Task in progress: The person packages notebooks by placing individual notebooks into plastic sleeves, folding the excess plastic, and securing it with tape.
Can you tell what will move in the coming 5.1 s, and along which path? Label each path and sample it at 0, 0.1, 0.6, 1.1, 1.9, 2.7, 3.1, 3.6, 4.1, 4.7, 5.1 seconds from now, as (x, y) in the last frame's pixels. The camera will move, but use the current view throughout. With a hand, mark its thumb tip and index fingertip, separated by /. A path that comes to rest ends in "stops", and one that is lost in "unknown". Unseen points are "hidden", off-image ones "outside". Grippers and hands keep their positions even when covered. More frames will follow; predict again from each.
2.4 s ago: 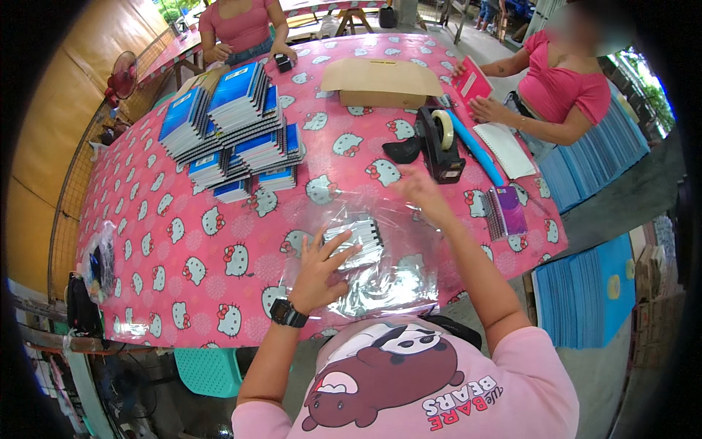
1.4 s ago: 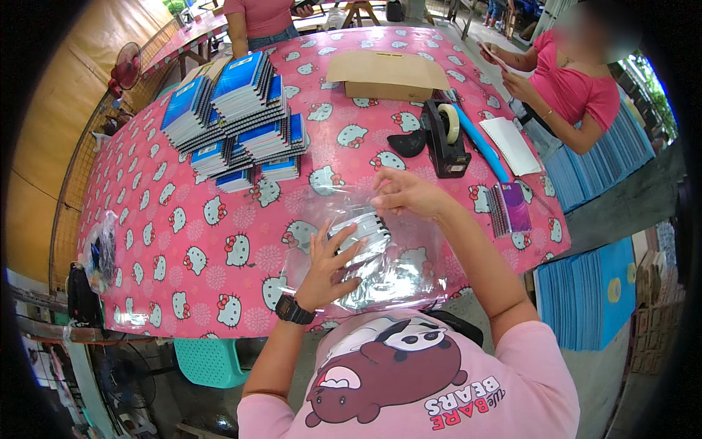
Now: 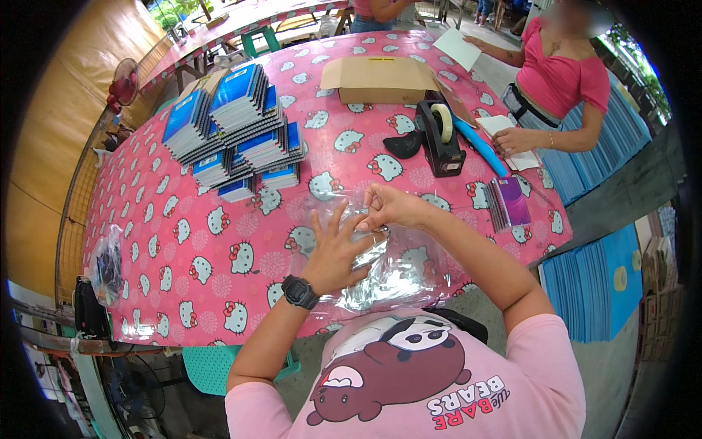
plastic-wrapped bundle of small spiral notebooks: (362, 241) (362, 242) (360, 239) (360, 236) (363, 242) (360, 240) (356, 232) (351, 235) (350, 240) (347, 247) (351, 249)
left hand: (365, 268)/(383, 238) (363, 269)/(381, 239) (360, 273)/(377, 238) (366, 251)/(366, 232) (354, 223)/(346, 214) (362, 260)/(352, 222) (355, 245)/(354, 234) (341, 227)/(299, 200) (373, 268)/(357, 236) (369, 275)/(359, 238) (370, 277)/(362, 241)
right hand: (361, 227)/(366, 204) (361, 226)/(367, 204) (379, 216)/(383, 191) (377, 223)/(374, 191) (361, 229)/(349, 206) (370, 251)/(360, 211) (365, 241)/(364, 221) (350, 232)/(353, 195) (349, 226)/(350, 204) (455, 141)/(464, 135) (453, 176)/(455, 174)

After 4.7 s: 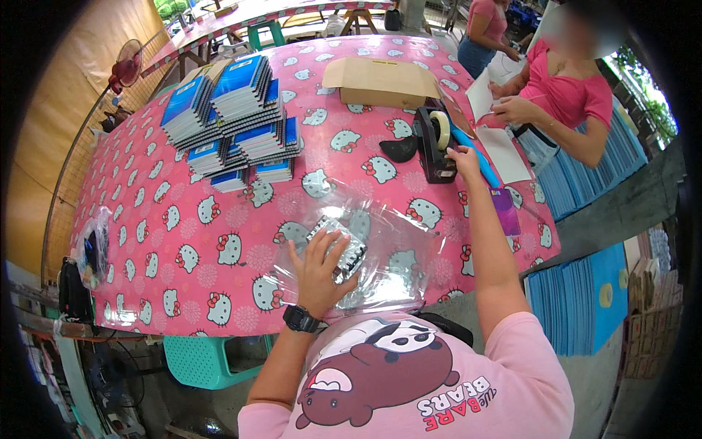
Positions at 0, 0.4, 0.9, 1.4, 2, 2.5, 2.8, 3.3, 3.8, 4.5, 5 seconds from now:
plastic-wrapped bundle of small spiral notebooks: (337, 246) (340, 249) (335, 251) (336, 246) (343, 240) (468, 183) (516, 203) (535, 206) (535, 205) (526, 208) (526, 208)
clear plastic sheet: hidden hidden hidden hidden (367, 259) (367, 259) (348, 242) (360, 260) (361, 259) (353, 250) (333, 230)
left hand: (356, 276)/(348, 238) (356, 278)/(351, 241) (347, 284)/(347, 241) (349, 280)/(355, 239) (331, 257)/(334, 214) (351, 256)/(351, 233) (361, 277)/(354, 243) (314, 252)/(301, 232) (304, 252)/(280, 228) (292, 249)/(288, 244) (284, 250)/(278, 242)
right hand: (449, 150)/(459, 144) (445, 183)/(447, 182) (332, 242)/(332, 217) (336, 240)/(332, 208) (353, 229)/(360, 215) (460, 212)/(487, 173) (504, 200)/(526, 180) (430, 224)/(443, 200) (524, 222)/(542, 209) (455, 220)/(457, 211) (399, 231)/(397, 216)

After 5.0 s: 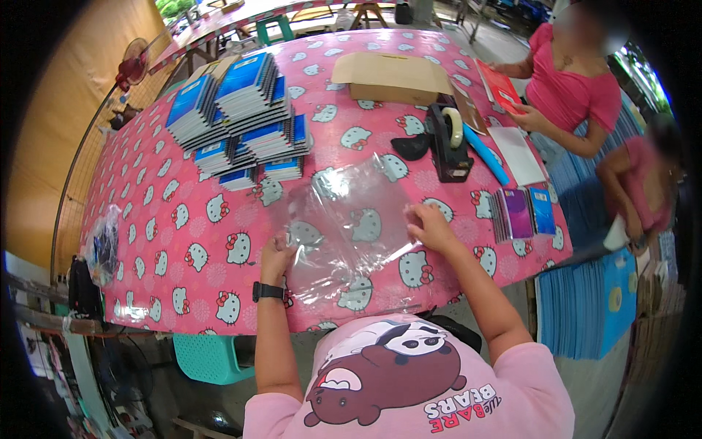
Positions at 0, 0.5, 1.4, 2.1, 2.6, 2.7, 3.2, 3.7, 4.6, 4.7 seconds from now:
stack of small blue spiral notebooks: (246, 85) (246, 85) (270, 82) (275, 224) (348, 243) (347, 240) (350, 222) stops
clear plastic sheet: (344, 228) (345, 244) (345, 244) (352, 247) (362, 242) (362, 242) (357, 238) (357, 241) (363, 242) (363, 242)
left hand: (295, 247)/(288, 238) (248, 155)/(224, 139) (261, 90)/(261, 99) (275, 243)/(265, 219) (357, 269)/(329, 225) (357, 265)/(330, 228) (349, 216)/(347, 216) (353, 222)/(347, 227) (350, 226)/(340, 217) (353, 227)/(341, 218)
right hand: (411, 229)/(410, 214) (321, 102)/(323, 104) (285, 80)/(300, 80) (383, 264)/(375, 223) (361, 260)/(356, 219) (357, 258)/(355, 218) (404, 199)/(405, 194) (406, 202)/(405, 200) (366, 263)/(355, 244) (366, 264)/(356, 245)

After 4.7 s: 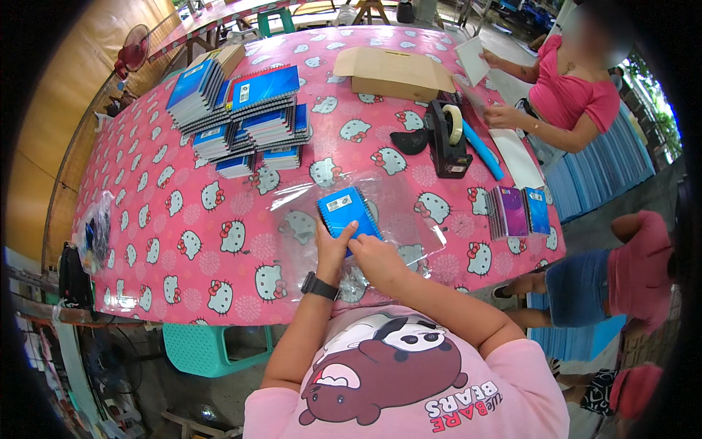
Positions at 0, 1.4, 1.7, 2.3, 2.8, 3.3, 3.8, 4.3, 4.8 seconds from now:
left hand: (348, 219)/(335, 210) (341, 224)/(334, 215) (350, 225)/(336, 214) (346, 226)/(335, 214) (357, 261)/(334, 222) (346, 233)/(326, 212) (355, 223)/(339, 210) (306, 229)/(293, 212) (302, 232)/(296, 216)
right hand: (360, 257)/(351, 237) (357, 231)/(378, 199) (353, 239)/(377, 196) (394, 261)/(387, 241) (362, 229)/(382, 199) (364, 232)/(383, 196) (362, 235)/(373, 194) (363, 235)/(358, 208) (358, 236)/(351, 210)

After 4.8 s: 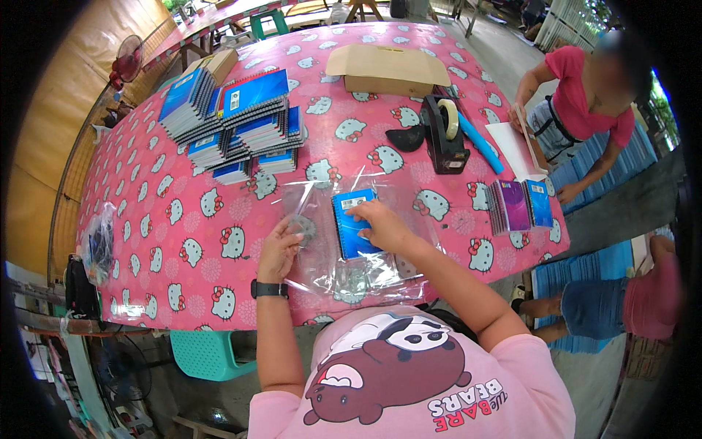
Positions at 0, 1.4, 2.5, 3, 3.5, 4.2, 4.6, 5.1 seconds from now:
left hand: (302, 235)/(295, 218) (364, 280)/(367, 266) (366, 240)/(363, 202) unknown
right hand: (358, 236)/(350, 210) (356, 217)/(358, 202) (359, 254)/(359, 186) (472, 142)/(484, 136) (466, 162)/(475, 156) (381, 231)/(401, 201) (367, 223)/(375, 201) (365, 251)/(368, 200)

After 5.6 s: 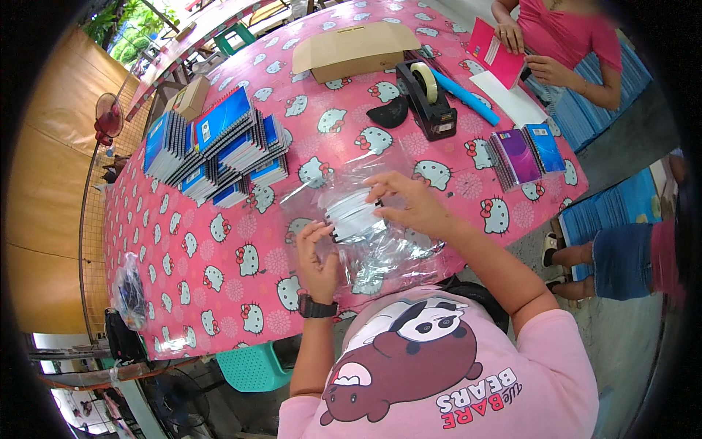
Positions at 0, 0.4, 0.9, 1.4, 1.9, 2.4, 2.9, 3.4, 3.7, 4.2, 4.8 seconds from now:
left hand: (333, 254)/(324, 227) (343, 260)/(346, 224) (343, 260)/(344, 223) (347, 253)/(349, 224) (288, 234)/(292, 226) (345, 254)/(360, 219) (343, 253)/(361, 220) (341, 255)/(358, 220) (349, 254)/(362, 217) (355, 263)/(369, 218) (335, 230)/(320, 194)
right hand: (380, 214)/(367, 184) (365, 221)/(349, 180) (364, 221)/(350, 171) (365, 222)/(345, 170) (365, 223)/(346, 172) (364, 223)/(343, 171) (441, 99)/(446, 89) (446, 116)/(453, 109) (407, 156)/(409, 148) (351, 207)/(353, 184) (378, 191)/(371, 164)

